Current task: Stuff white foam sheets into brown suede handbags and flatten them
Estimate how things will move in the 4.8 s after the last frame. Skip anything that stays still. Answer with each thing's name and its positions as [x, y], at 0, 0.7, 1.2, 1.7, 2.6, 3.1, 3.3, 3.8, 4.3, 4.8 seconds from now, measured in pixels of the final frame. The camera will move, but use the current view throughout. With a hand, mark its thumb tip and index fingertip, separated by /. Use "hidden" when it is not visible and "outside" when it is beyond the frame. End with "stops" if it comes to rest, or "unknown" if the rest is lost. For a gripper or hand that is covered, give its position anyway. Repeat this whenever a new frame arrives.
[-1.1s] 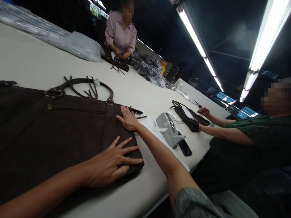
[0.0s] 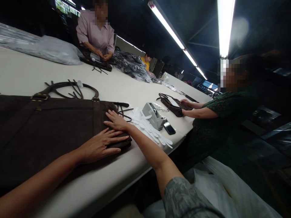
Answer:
brown suede handbag: [55, 134] [18, 143] [52, 139] [45, 137] [62, 142] [60, 141] [60, 140] [68, 137] [67, 139] [57, 141]
left hand: [119, 151]/[128, 139] [119, 154]/[127, 141] [118, 158]/[124, 140] [5, 157]/[36, 149] outside outside outside outside outside outside
right hand: [103, 123]/[104, 114] [120, 147]/[118, 132] outside outside outside outside outside outside outside outside

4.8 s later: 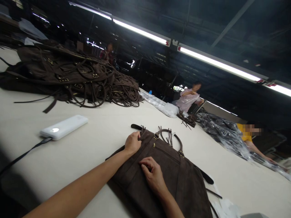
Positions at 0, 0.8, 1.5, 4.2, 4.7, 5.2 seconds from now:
brown suede handbag: [159, 179] [159, 183] [161, 186] hidden hidden hidden
left hand: [143, 138]/[140, 138] [139, 136]/[135, 139] [131, 140]/[131, 138] unknown

